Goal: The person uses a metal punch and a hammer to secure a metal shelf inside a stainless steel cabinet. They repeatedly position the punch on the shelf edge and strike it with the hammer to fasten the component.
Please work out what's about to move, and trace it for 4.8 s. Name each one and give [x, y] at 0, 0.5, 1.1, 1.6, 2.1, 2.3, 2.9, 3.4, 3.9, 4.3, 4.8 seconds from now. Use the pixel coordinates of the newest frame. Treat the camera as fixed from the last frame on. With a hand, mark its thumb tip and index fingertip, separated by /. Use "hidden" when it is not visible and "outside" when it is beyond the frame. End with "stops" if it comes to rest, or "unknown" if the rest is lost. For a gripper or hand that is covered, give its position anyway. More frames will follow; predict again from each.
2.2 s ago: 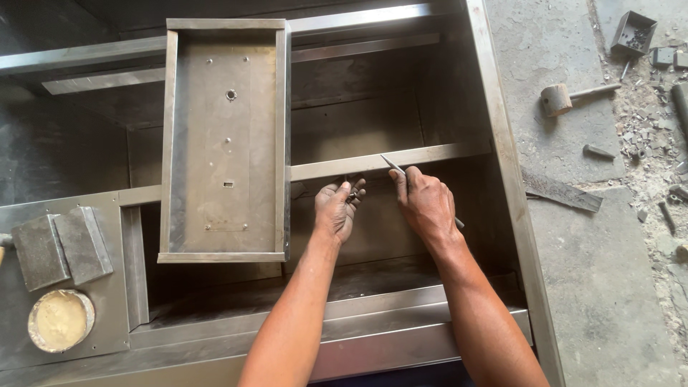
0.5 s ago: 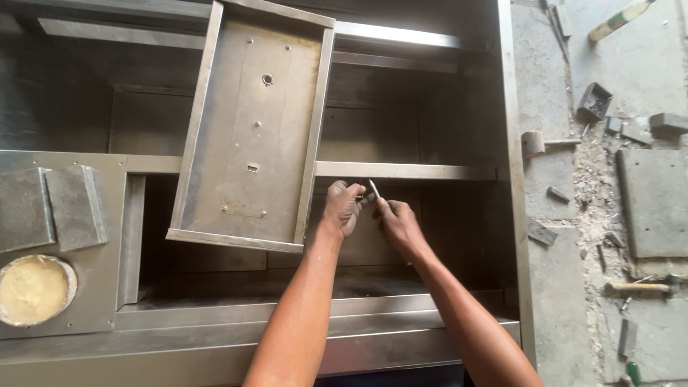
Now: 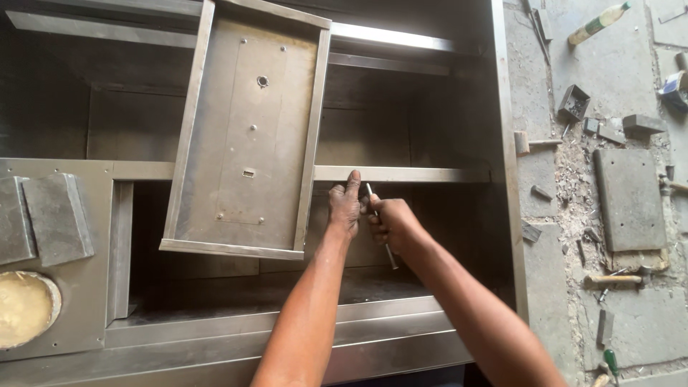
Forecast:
flat metal punch: [381, 225] [386, 224] [362, 219] [362, 229] [383, 227] [362, 227] [347, 226] [389, 231] [365, 217] [362, 226] [362, 233]
left hand: [355, 171]/[357, 188] [357, 173]/[360, 190] [358, 179]/[358, 199] [356, 179]/[356, 195] [355, 179]/[354, 195] [357, 181]/[355, 200] [351, 174]/[349, 203] [351, 182]/[350, 197] stops

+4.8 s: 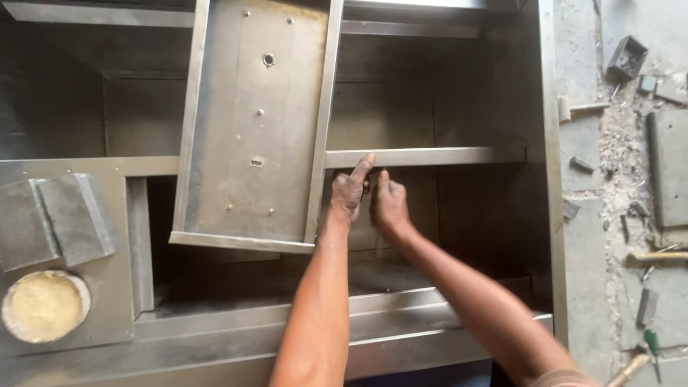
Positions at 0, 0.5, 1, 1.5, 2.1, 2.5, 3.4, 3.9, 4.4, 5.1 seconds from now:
flat metal punch: [382, 210] [445, 210] [478, 198] [479, 197] [486, 207] [481, 201] [477, 200] [455, 252] hidden hidden
left hand: [371, 160]/[371, 172] [377, 164]/[371, 170] [381, 165]/[373, 158] [377, 162]/[364, 165] [379, 166]/[365, 159] [377, 166]/[366, 157] [381, 168]/[383, 168] [384, 159]/[384, 151] [411, 161]/[409, 154] [410, 133]/[406, 130]
right hand: [384, 171]/[380, 196] [421, 183]/[427, 207] [441, 164]/[447, 182] [439, 165]/[445, 183] [441, 175]/[446, 190] [441, 166]/[447, 182] [439, 167]/[447, 188] [444, 246]/[447, 247] [428, 283]/[424, 274] [367, 226]/[357, 199]

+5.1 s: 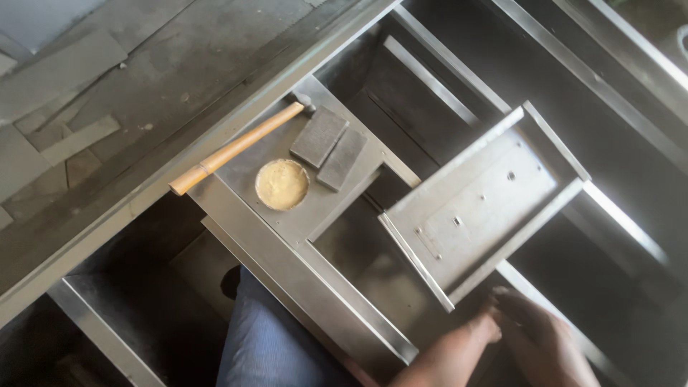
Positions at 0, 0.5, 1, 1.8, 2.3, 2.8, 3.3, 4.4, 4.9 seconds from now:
ball-peen hammer with long bamboo handle: [243, 144] [243, 144] [317, 115] outside outside outside outside outside outside
left hand: [509, 298]/[506, 293] [421, 251]/[415, 250] [399, 232]/[391, 232] [478, 300]/[479, 300] [473, 301]/[473, 303] [471, 304]/[464, 307] [471, 304]/[463, 308] [475, 308]/[475, 310] [475, 309]/[476, 311]
right hand: [492, 312]/[492, 292] [313, 153]/[309, 156] [315, 114]/[318, 112] outside outside/[497, 361] [497, 379]/[498, 352] [499, 380]/[499, 351] [491, 379]/[492, 350] outside/[509, 368]

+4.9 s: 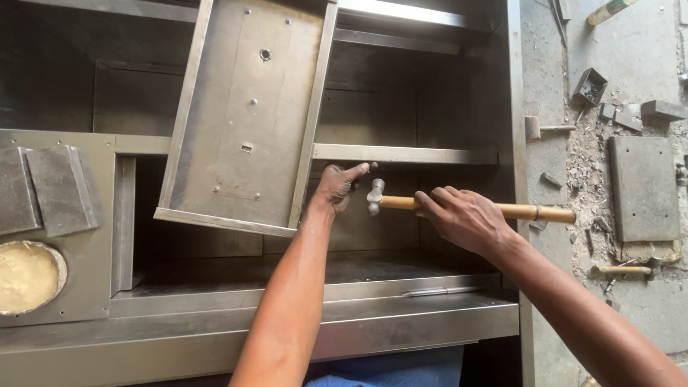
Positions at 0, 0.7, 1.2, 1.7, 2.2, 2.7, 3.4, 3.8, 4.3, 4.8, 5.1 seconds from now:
ball-peen hammer with long bamboo handle: [469, 207] [457, 198] [467, 204] [417, 264] [387, 255] [392, 261] [468, 235] [467, 214] [460, 211] [463, 210] [470, 234]
left hand: [368, 167]/[371, 167] [367, 168]/[368, 168] [365, 168]/[368, 167] [364, 155]/[369, 161] [370, 150]/[372, 163] [374, 164]/[375, 166] [376, 164]/[369, 168] [372, 166]/[374, 167] [373, 168]/[378, 167] [369, 167]/[376, 167] [375, 166]/[381, 166]
right hand: [427, 215]/[420, 192] [416, 207]/[404, 192] [423, 210]/[413, 190] [415, 212]/[411, 203] [400, 211]/[393, 207] [403, 212]/[398, 206] [452, 237]/[454, 200] [433, 221]/[403, 209] [427, 219]/[397, 212] [434, 218]/[405, 202] [440, 227]/[426, 202]

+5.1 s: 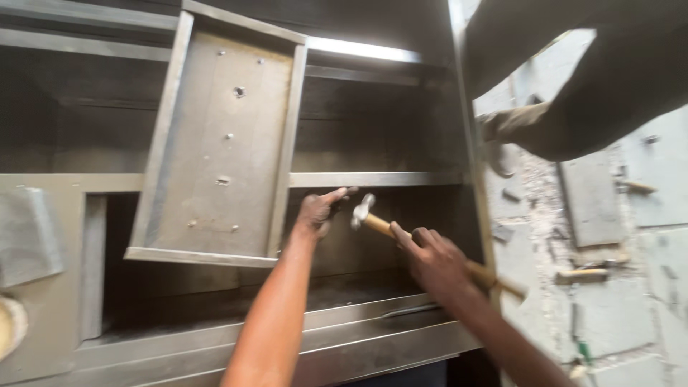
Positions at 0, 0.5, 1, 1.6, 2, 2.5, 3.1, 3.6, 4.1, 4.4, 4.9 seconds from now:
flat metal punch: [417, 310] [417, 310] [418, 310] [418, 299] [409, 273] [355, 224] [338, 222] [332, 235] [358, 227] [324, 237] [335, 222]
ball-peen hammer with long bamboo handle: [439, 254] [408, 253] [271, 250] [216, 245] [202, 249] [201, 235] stops
left hand: [344, 191]/[350, 191] [358, 188]/[359, 192] [248, 165]/[253, 183] [222, 176]/[209, 178] [226, 166]/[192, 176] [318, 179]/[321, 172] [318, 179]/[320, 180] stops
right hand: [410, 249]/[395, 226] [392, 239]/[395, 216] [416, 302]/[415, 295] [416, 300]/[415, 294] [398, 271]/[400, 266] [348, 212]/[344, 216] [337, 207]/[333, 224] [336, 204]/[331, 221] [342, 199]/[344, 219] [332, 202]/[326, 220] [335, 204]/[329, 222]

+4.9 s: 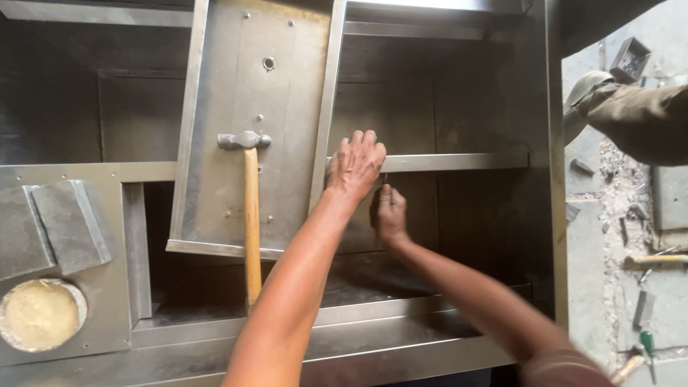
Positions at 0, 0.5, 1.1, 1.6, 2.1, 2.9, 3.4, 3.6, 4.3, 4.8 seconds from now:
flat metal punch: [386, 204] [410, 208] [390, 216] [470, 215] [468, 215] [464, 212] [458, 214] [449, 251] [465, 292] [465, 292]
left hand: [369, 158]/[370, 158] [369, 159]/[372, 155] [367, 148]/[369, 145] [381, 176]/[385, 165] [375, 164]/[373, 165] [377, 162]/[372, 163] [380, 159]/[374, 165] [381, 165]/[378, 162] [380, 160]/[365, 150] [385, 161]/[384, 159]
right hand: [386, 184]/[379, 203] [392, 173]/[393, 195] [387, 176]/[384, 199] [457, 192]/[460, 208] [449, 190]/[456, 205] [443, 191]/[451, 203] [439, 203]/[445, 206] [445, 257]/[442, 250] [456, 269]/[444, 261] [238, 204]/[262, 158]

